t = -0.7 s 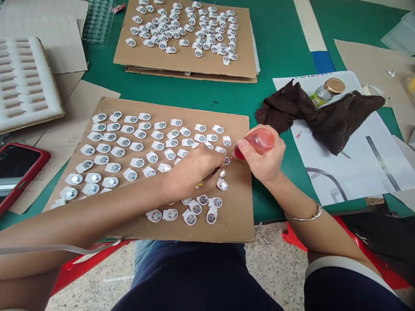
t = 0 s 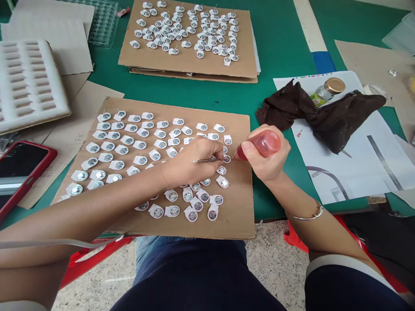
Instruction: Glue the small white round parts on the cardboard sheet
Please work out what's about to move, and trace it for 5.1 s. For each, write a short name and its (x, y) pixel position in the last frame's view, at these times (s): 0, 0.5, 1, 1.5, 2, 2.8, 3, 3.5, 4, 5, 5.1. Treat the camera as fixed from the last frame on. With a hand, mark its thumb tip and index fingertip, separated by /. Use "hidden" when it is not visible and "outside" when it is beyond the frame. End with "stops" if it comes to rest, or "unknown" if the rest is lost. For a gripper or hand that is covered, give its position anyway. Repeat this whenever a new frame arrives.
red glue squeeze bottle: (260, 146) (258, 145) (257, 148) (257, 148) (256, 149) (254, 148) (255, 146) (280, 125) (281, 121) (294, 107) (296, 105)
metal tweezers: (207, 161) (208, 161) (208, 159) (207, 155) (207, 153) (207, 149) (207, 149) (81, 106) outside (84, 157) (93, 157)
left hand: (216, 162)/(223, 167) (217, 162)/(222, 167) (217, 161)/(222, 166) (218, 160)/(222, 164) (219, 160)/(220, 163) (220, 159)/(219, 161) (220, 160)/(220, 160) (135, 117)/(131, 113) (68, 152)/(51, 149) (143, 153)/(135, 146) (156, 153)/(150, 147)
right hand: (241, 144)/(251, 143) (240, 143)/(249, 143) (236, 148)/(248, 145) (238, 147)/(247, 145) (236, 149)/(245, 146) (234, 149)/(244, 145) (240, 144)/(247, 142) (299, 105)/(275, 123) (309, 102)/(282, 121) unknown

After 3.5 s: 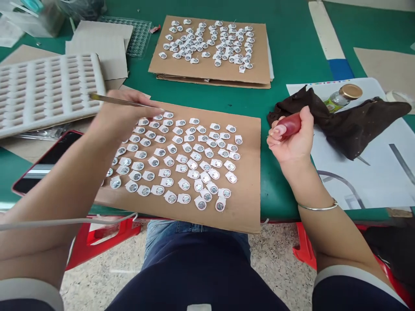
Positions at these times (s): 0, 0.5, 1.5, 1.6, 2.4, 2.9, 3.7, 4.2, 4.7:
red glue squeeze bottle: (290, 126) (291, 122) (305, 110) (307, 108) (298, 131) stops
metal tweezers: (123, 102) (57, 143) (124, 140) (130, 141) (176, 140) (174, 138) (227, 132) (217, 120) (212, 123)
small white round part: (234, 155) (234, 155) (234, 155) (234, 155) (234, 155) (223, 152) (225, 142) (222, 136) (221, 140)
left hand: (161, 113)/(157, 110) (107, 140)/(94, 137) (167, 141)/(160, 136) (177, 142)/(172, 137) (195, 147)/(195, 144) (204, 143)/(200, 142) (233, 146)/(218, 154) (229, 144)/(226, 140) (227, 145)/(223, 142)
right hand: (308, 107)/(284, 123) (319, 104)/(291, 122) unknown

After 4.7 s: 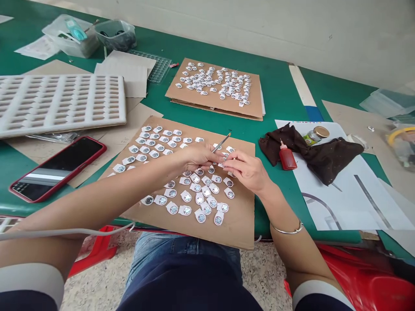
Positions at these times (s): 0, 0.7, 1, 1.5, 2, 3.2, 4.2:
red glue squeeze bottle: (287, 157) (287, 157) (287, 157) (287, 157) hidden (256, 127) (268, 120)
metal tweezers: (220, 144) (220, 144) (224, 148) (235, 145) (184, 108) (178, 138) (214, 163)
left hand: (231, 163)/(226, 160) (225, 164)/(221, 160) (226, 163)/(225, 164) (232, 163)/(234, 160) (184, 117)/(193, 125) (203, 152)/(203, 151) (225, 163)/(227, 162)
right hand: (228, 167)/(223, 167) (228, 161)/(227, 158) (223, 164)/(227, 163) (232, 159)/(232, 157) (251, 152)/(253, 151) (259, 125)/(254, 128) (277, 119)/(273, 118)

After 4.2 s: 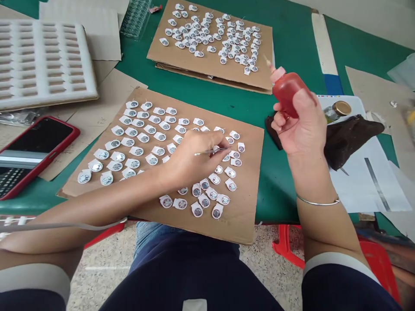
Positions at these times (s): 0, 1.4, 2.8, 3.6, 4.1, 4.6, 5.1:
red glue squeeze bottle: (290, 92) (301, 118) (387, 112) (313, 139) stops
metal tweezers: (213, 151) (211, 160) (206, 170) (203, 164) (201, 163) (198, 161) (203, 163)
left hand: (227, 151)/(230, 150) (220, 162)/(223, 163) (223, 165)/(229, 163) (225, 162)/(228, 156) unknown
right hand: (301, 91)/(293, 90) (327, 105)/(287, 114) (376, 110)/(411, 88) (242, 206)/(238, 203) (387, 219)/(394, 209) (367, 230)/(365, 226) (331, 169)/(331, 163)

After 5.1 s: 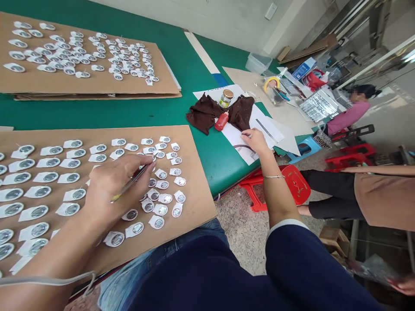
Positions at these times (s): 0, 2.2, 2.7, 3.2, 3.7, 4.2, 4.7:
metal tweezers: (132, 181) hidden hidden outside (133, 141) (131, 147) (125, 146)
small white round part: hidden hidden hidden hidden (160, 148) (151, 153) (154, 160)
right hand: (243, 136)/(241, 133) (275, 176)/(275, 176) (266, 182)/(267, 181) unknown

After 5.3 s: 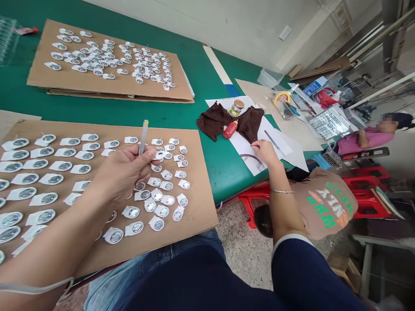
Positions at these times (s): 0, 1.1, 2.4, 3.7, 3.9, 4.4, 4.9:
metal tweezers: (143, 141) (152, 150) (151, 151) (154, 149) (154, 149) (133, 127) outside
small white round part: (159, 155) (159, 164) (157, 162) (159, 157) (160, 158) (167, 162) hidden
left hand: (158, 152)/(155, 156) (156, 160)/(157, 169) (151, 160)/(148, 175) (156, 161)/(160, 169) (156, 161)/(161, 166) (142, 148)/(147, 148) outside/(2, 134)
right hand: (253, 147)/(250, 146) (167, 167)/(163, 167) (165, 166)/(164, 168) (160, 167)/(163, 163) (160, 166)/(161, 164) (168, 164)/(171, 160) (190, 143)/(190, 141)

